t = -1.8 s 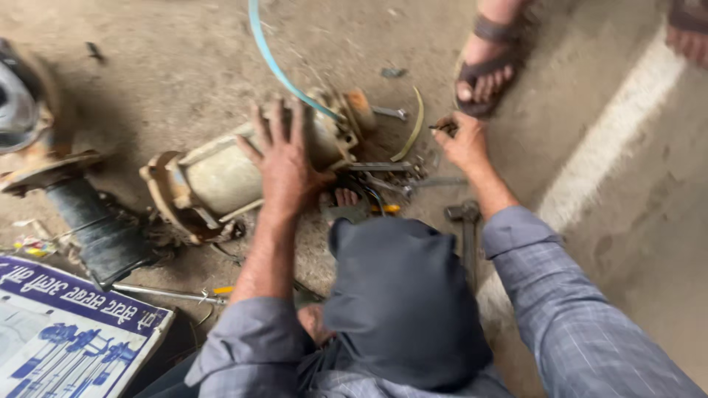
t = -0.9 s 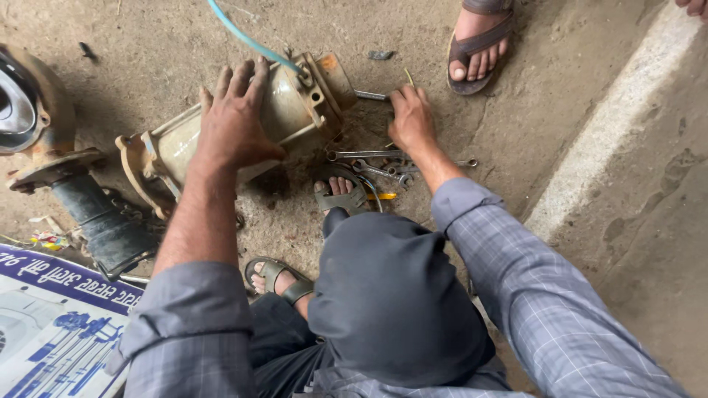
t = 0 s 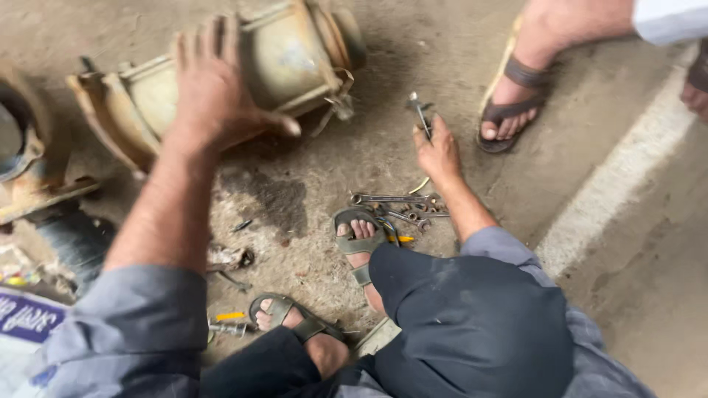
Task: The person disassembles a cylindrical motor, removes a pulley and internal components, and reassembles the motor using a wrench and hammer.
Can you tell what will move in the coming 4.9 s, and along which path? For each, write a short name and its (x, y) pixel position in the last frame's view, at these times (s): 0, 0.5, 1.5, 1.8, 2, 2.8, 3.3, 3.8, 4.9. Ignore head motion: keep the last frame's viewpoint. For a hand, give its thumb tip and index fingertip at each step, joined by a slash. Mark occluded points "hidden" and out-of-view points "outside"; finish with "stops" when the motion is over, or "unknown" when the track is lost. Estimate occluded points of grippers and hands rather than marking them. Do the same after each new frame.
beige cylindrical motor with blue cable: (219, 86) (222, 77) (194, 46) (202, 42) (200, 41) (222, 46) (239, 62) (245, 63) (241, 68)
silver wrench: (420, 115) (387, 113) (354, 13) outside outside (335, 3) (341, 14) (347, 24) (354, 48)
left hand: (296, 128)/(229, 13) (267, 124)/outside outside outside outside outside (215, 21)/outside (220, 18)/outside (215, 17)/(192, 4)
right hand: (412, 125)/(419, 121) (384, 118)/(390, 115) (359, 24)/(370, 19) (345, 7)/(359, 1) outside (344, 1)/(346, 4) (354, 28)/(363, 31) (338, 41)/(350, 56) (350, 59)/(364, 71)

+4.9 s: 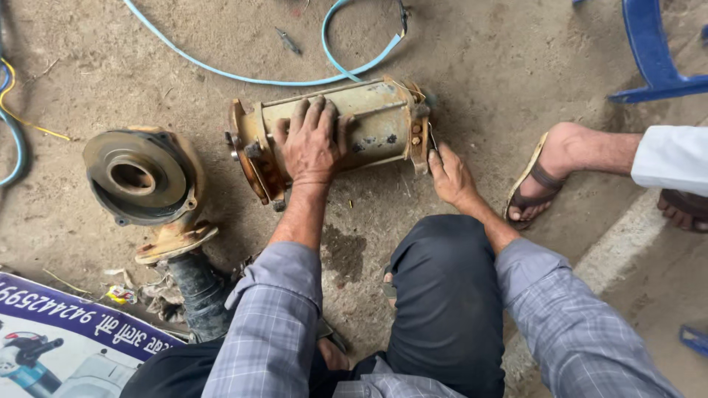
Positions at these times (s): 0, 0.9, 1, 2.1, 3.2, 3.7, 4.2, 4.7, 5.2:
beige cylindrical motor with blue cable: (332, 135) (346, 113) (347, 115) (352, 112) (348, 119) (338, 122) (344, 122) (329, 128) (327, 123)
silver wrench: (433, 140) (437, 130) (438, 132) (441, 129) hidden (439, 137) (446, 130) (435, 132) (457, 115)
rusty pump casing with dark pipe: (171, 230) (171, 230) (171, 230) (137, 234) (128, 228) stops
left hand: (345, 114)/(328, 102) (225, 122)/(242, 136) (230, 119)/(243, 135) (126, 187)/(54, 166) (214, 133)/(218, 127) (212, 135)/(224, 130) (229, 125)/(228, 123) (218, 133)/(225, 123) (347, 162)/(338, 90)
right hand: (427, 146)/(432, 153) (430, 128)/(419, 142) (430, 128)/(420, 143) (436, 126)/(423, 139) (434, 133)/(425, 146) (430, 129)/(415, 145) (441, 116)/(432, 144) (438, 118)/(424, 140) (452, 117)/(456, 129)

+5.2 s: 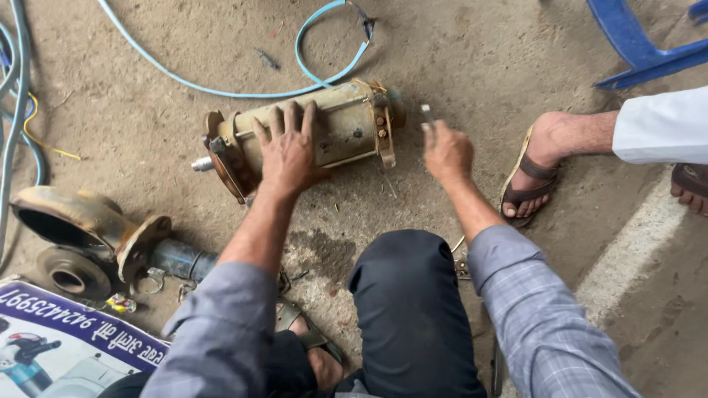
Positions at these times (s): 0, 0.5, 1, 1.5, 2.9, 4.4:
silver wrench: (427, 116) (401, 119) (399, 127) (408, 121) hidden (398, 146)
left hand: (323, 167)/(306, 100) (313, 157)/(306, 101) (310, 155)/(309, 105) (310, 150)/(307, 105) (305, 161)/(307, 105) (304, 162)/(302, 106)
right hand: (422, 118)/(429, 131) (406, 128)/(411, 134) (400, 139)/(406, 139) (413, 128)/(422, 129) (403, 115)/(414, 113) (406, 170)/(413, 174)

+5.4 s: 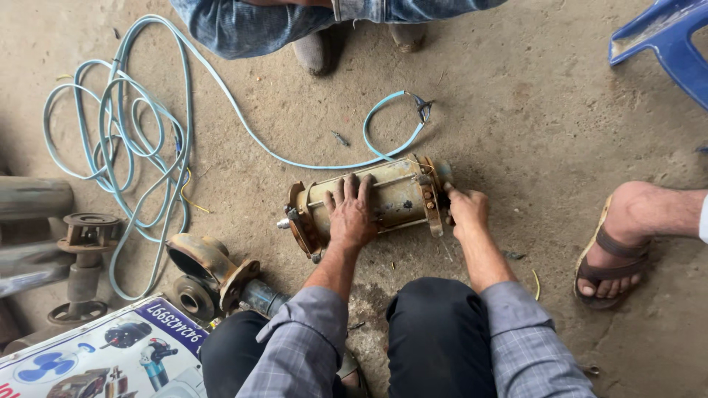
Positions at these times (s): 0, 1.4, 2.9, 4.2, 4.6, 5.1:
left hand: (365, 221)/(366, 175) (382, 226)/(369, 174) (375, 223)/(367, 175) (372, 221)/(366, 169) (371, 221)/(366, 171) (360, 221)/(366, 170)
right hand: (444, 182)/(446, 196) (450, 178)/(458, 187) (445, 175)/(451, 191) (445, 176)/(451, 186) (445, 177)/(449, 189) (446, 179)/(448, 192)

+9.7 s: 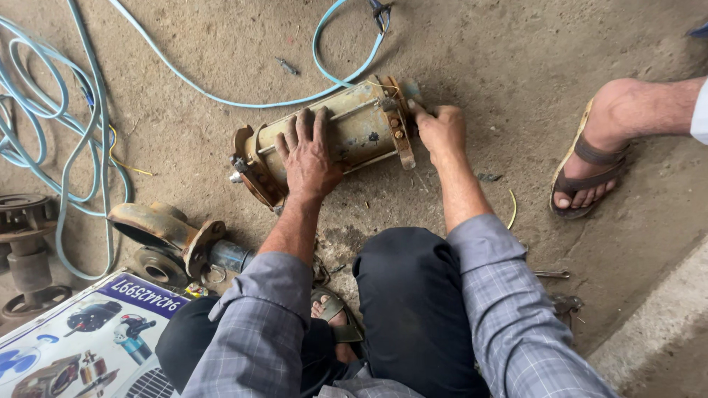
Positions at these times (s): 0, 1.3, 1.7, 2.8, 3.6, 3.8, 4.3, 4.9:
beige cylindrical motor with blue cable: (325, 139) (324, 138) (324, 138) (325, 138) (341, 177) (347, 172) (348, 179) (348, 179)
ball-peen hammer: (565, 306) (565, 306) (565, 306) (565, 306) (560, 322) (561, 320) (515, 235) (491, 161)
left hand: (339, 167)/(320, 108) (330, 159)/(320, 105) (327, 170)/(320, 109) (335, 166)/(321, 113) (363, 221)/(348, 188) (372, 211)/(354, 143) (379, 215)/(359, 138) (380, 215)/(359, 140)
right hand: (416, 107)/(418, 121) (410, 108)/(419, 120) (408, 104)/(423, 122) (455, 109)/(452, 113) (546, 340)/(563, 341) (550, 332)/(569, 329) (515, 259)/(538, 255) (485, 181)/(498, 175)

